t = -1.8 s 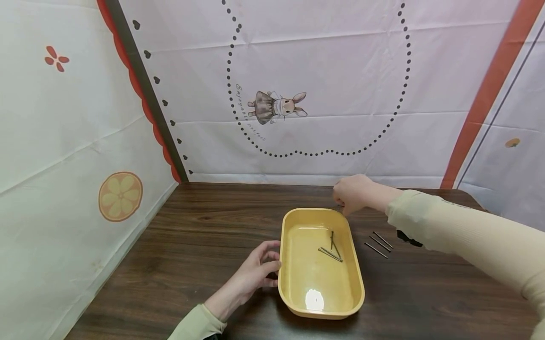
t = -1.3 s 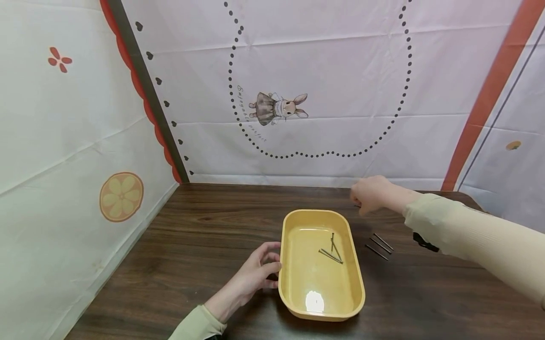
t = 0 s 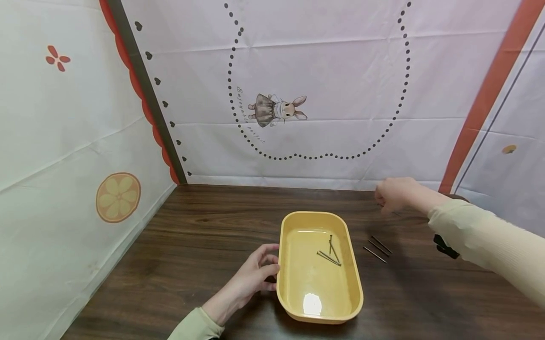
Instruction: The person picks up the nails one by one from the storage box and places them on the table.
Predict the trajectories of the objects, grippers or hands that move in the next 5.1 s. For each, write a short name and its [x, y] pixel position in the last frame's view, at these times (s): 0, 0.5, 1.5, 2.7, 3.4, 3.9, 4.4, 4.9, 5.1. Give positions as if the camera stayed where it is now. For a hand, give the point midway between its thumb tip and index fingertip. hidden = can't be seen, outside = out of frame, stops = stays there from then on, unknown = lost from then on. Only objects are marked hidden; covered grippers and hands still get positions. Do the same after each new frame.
dark metal nail: hidden hidden [382, 226] [388, 239] stops
right hand: [384, 209] [386, 213] [386, 224] [386, 238] stops

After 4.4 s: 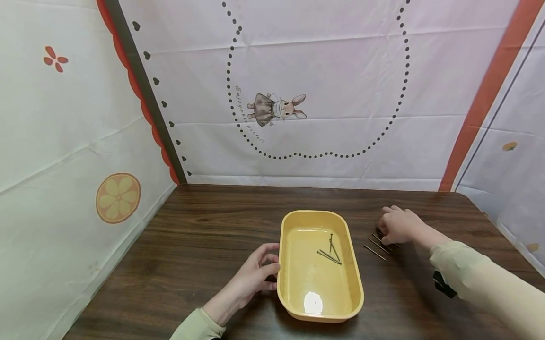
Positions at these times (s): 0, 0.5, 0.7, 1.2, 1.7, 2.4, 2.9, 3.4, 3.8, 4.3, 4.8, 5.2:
right hand: [386, 239] [386, 240] [386, 240] [385, 241] [385, 238] [384, 229] [385, 218] [383, 206] [381, 199] [381, 196] [374, 194] [367, 194]

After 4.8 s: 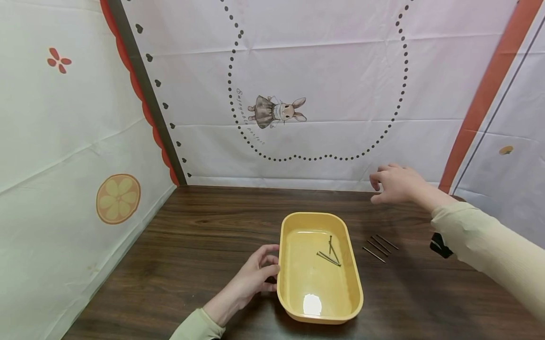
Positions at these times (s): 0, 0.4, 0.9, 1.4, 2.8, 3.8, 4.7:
right hand: [374, 196] [366, 196] [358, 197] [344, 201] [330, 235] [325, 253] [320, 258]

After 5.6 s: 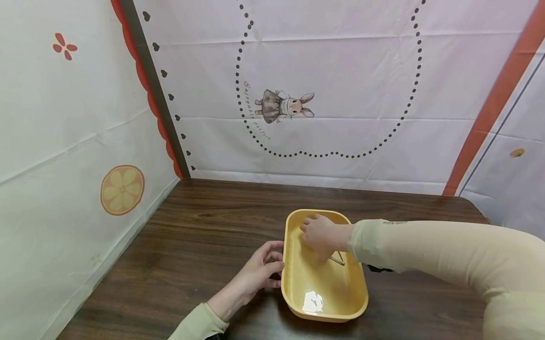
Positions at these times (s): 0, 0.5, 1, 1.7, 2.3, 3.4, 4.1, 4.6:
dark metal nail: [331, 258] [330, 259] [330, 260] [324, 257] [326, 246] hidden hidden hidden
right hand: [312, 253] [308, 253] [306, 255] [313, 254] [317, 240] [347, 211] [370, 212] [387, 212]

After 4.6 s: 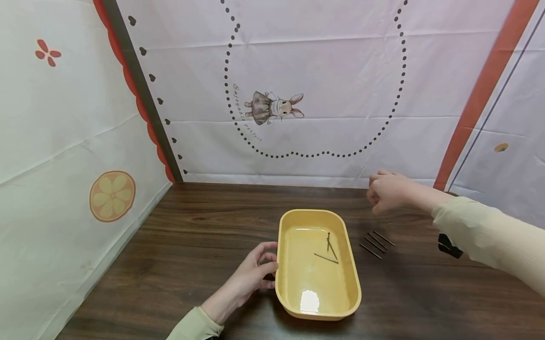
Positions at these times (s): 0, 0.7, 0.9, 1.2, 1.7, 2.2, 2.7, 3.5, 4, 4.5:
dark metal nail: hidden [399, 223] [400, 225] [401, 228] [399, 236] [395, 236] [388, 233] stops
right hand: [376, 210] [390, 217] [392, 219] [391, 222] [390, 227] [386, 226] [377, 227] stops

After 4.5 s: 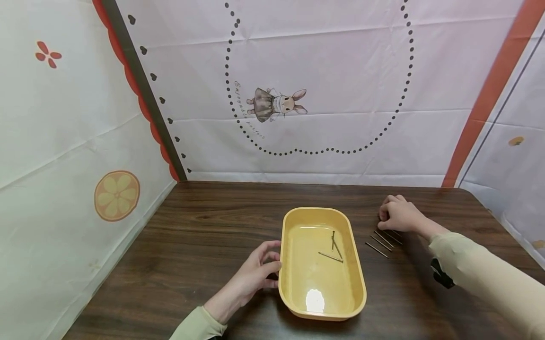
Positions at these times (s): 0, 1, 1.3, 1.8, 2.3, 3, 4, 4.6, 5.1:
right hand: [381, 225] [381, 223] [383, 220] [385, 214] [383, 208] [377, 212] [361, 233] [355, 245] [355, 248]

